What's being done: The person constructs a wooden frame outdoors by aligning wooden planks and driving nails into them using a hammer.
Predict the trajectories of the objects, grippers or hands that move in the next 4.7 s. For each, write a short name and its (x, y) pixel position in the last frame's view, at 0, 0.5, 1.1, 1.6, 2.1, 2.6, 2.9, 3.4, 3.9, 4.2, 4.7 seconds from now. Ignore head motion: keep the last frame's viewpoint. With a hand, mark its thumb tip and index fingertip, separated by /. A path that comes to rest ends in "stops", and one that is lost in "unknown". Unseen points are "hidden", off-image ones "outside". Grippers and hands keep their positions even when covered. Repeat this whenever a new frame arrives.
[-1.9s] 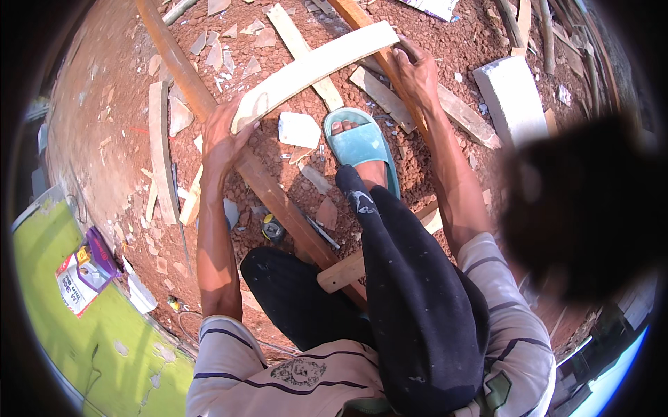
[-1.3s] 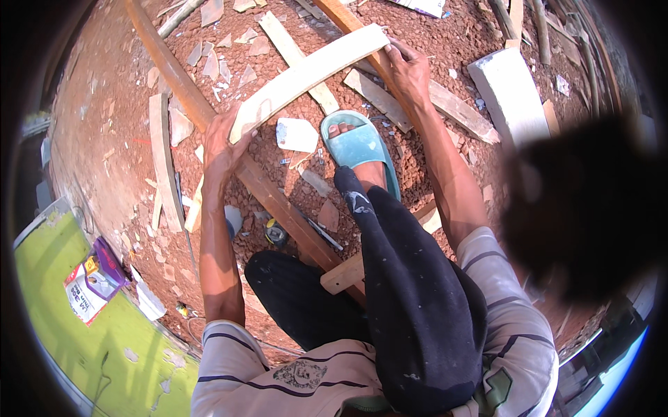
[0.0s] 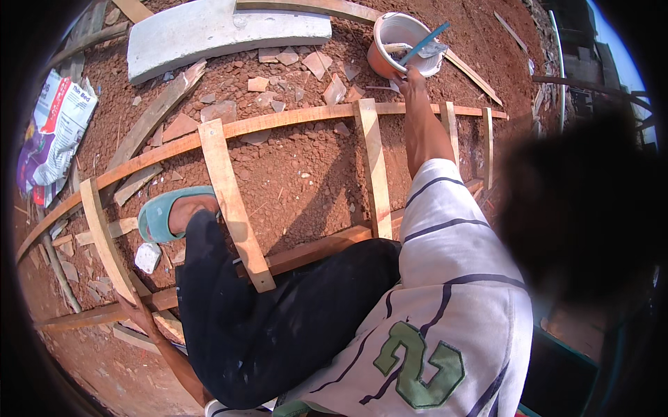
short pale wooden plank: (104, 245) (108, 236) (111, 239) (113, 236) (114, 246) (118, 240) (123, 241) (118, 243) (111, 262) stops
orange bucket with white interior: (402, 47) (346, 56) (268, 80) (281, 67) stops
left hand: (132, 287)/(114, 287) (136, 284)/(116, 284) (140, 281)/(119, 283) (139, 273)/(118, 277) (138, 276)/(116, 282) (146, 281)/(126, 286) (156, 292)/(131, 291) (142, 289)/(137, 283) (170, 361)/(171, 348) (216, 414)/(213, 402) outside
right hand: (405, 64)/(404, 64) (398, 78)/(390, 78) (325, 80)/(323, 80) (284, 135)/(291, 132) (208, 177)/(201, 160) (230, 173)/(228, 160) (227, 186)/(224, 164) (277, 277)/(292, 271) (308, 319)/(320, 310) (381, 350)/(386, 346) (378, 393)/(377, 385)

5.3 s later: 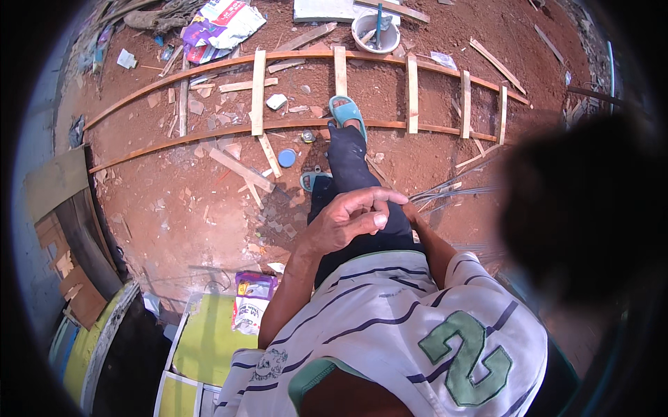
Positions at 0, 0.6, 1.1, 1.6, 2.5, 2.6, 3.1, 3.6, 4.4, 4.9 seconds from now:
short pale wooden plank: (258, 93) (258, 93) (258, 93) (258, 93) (258, 93) (258, 93) (258, 93) (258, 93) (261, 82) (263, 78)
left hand: (386, 220)/(401, 203) (305, 402)/(357, 356) (291, 260)/(280, 250) (307, 275)/(309, 271) (292, 262)/(295, 258) (291, 260)/(294, 256) (287, 247)/(288, 244) (241, 195)/(241, 190) (268, 96)/(252, 87) (268, 93)/(255, 86)
right hand: (387, 204)/(389, 206) (357, 157)/(352, 152) (307, 187)/(309, 176) (301, 198)/(298, 185) (336, 158)/(338, 153) (342, 157)/(343, 153) (391, 181)/(392, 180) (355, 119)/(357, 120) (346, 98)/(358, 88) (351, 95)/(359, 86)

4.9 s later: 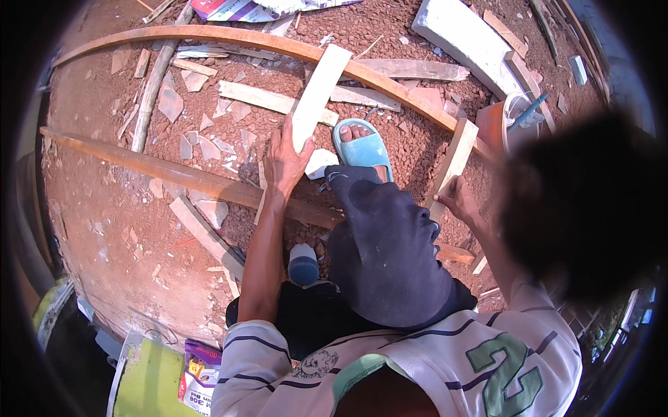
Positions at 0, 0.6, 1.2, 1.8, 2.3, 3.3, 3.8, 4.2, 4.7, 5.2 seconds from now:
short pale wooden plank: (311, 104) (308, 106) (297, 114) (298, 114) (297, 111) (301, 112) (301, 119) (302, 118) (303, 118) (297, 132)
small metal nail: hidden hidden hidden hidden hidden (349, 34) (328, 45) (330, 46) (331, 45) (340, 43)
left hand: (308, 141)/(288, 114) (306, 141)/(286, 113) (292, 142)/(275, 117) (297, 142)/(279, 120) (296, 145)/(274, 121) (306, 138)/(284, 114) (307, 138)/(284, 116) (309, 138)/(284, 115) (311, 138)/(288, 114) (247, 155)/(227, 145)
right hand: (435, 199)/(452, 188) (434, 199)/(453, 185) (511, 134)/(512, 134) (489, 113)/(487, 110) (500, 109)/(500, 109) (354, 38)/(346, 33) (337, 48)/(331, 42) (338, 48)/(332, 44) (338, 47)/(332, 41) (345, 40)/(339, 35)

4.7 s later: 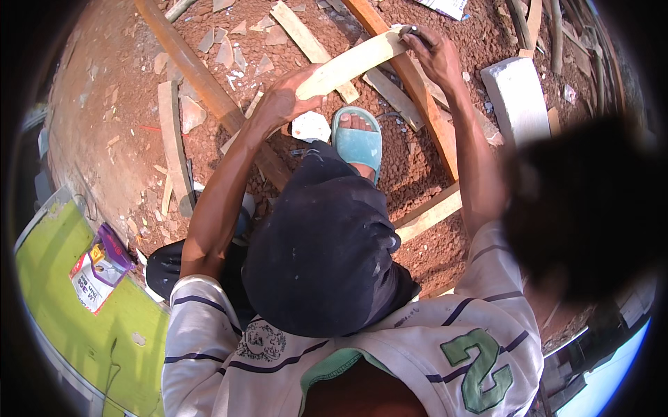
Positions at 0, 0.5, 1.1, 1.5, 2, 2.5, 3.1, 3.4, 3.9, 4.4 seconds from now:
short pale wooden plank: (328, 76) (314, 88) (319, 85) (318, 80) (310, 90) (311, 88) (309, 91) (308, 88) (314, 78) (327, 80)
claw hammer with teal handle: hidden hidden (297, 257) (297, 257) (293, 256) (275, 255) (245, 253) (224, 251) (316, 57) (321, 64)
left hand: (322, 99)/(316, 65) (254, 77)/(244, 59) (216, 174)/(216, 174) (261, 203)/(265, 204) (289, 267)/(287, 263) (271, 266)/(266, 262) (252, 271)/(246, 267) (232, 249)/(224, 243) (327, 93)/(307, 68) (331, 92)/(315, 73)

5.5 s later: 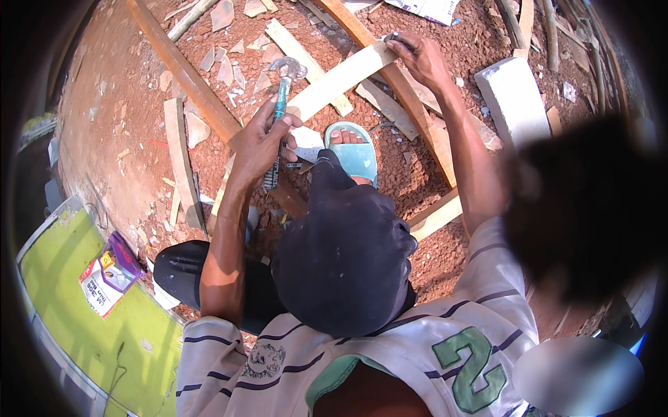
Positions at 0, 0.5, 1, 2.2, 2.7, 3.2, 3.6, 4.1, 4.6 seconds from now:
short pale wooden plank: (318, 94) (305, 102) (309, 104) (314, 101) (313, 100) (289, 120) (282, 126) (287, 118) (307, 106)
claw hammer with teal handle: (281, 102) (255, 101) (286, 110) (290, 110) (282, 106) (370, 40) (369, 33) (363, 54) (395, 94)
left hand: (291, 113)/(283, 99) (277, 137)/(250, 122) (290, 128)/(280, 118) (297, 134)/(282, 120) (293, 120)/(275, 116) (363, 68)/(352, 54) (368, 57)/(357, 42) (359, 69)/(344, 65) (382, 128)/(374, 91)
right hand: (389, 45)/(389, 38) (388, 43)/(384, 37) (399, 38)/(398, 34) (391, 44)/(391, 39) (388, 45)/(388, 37) (386, 48)/(385, 37) (386, 49)/(385, 39) (384, 50)/(384, 41) (378, 111)/(372, 99)

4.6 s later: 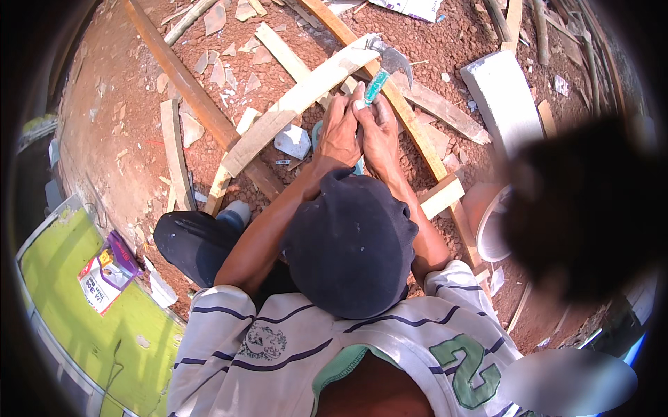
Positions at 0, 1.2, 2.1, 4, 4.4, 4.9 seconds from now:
short pale wooden plank: (294, 101) (307, 93) stops
claw hammer with teal handle: (375, 87) (415, 56) (504, 14) (425, 39) (534, 13) (439, 57)
left hand: (367, 122)/(358, 87) (313, 105)/(303, 88) stops
right hand: (361, 105)/(357, 94) (412, 79)/(425, 87) (467, 36)/(463, 49) (425, 61)/(436, 66) (483, 42)/(482, 45) (446, 75)/(450, 75)

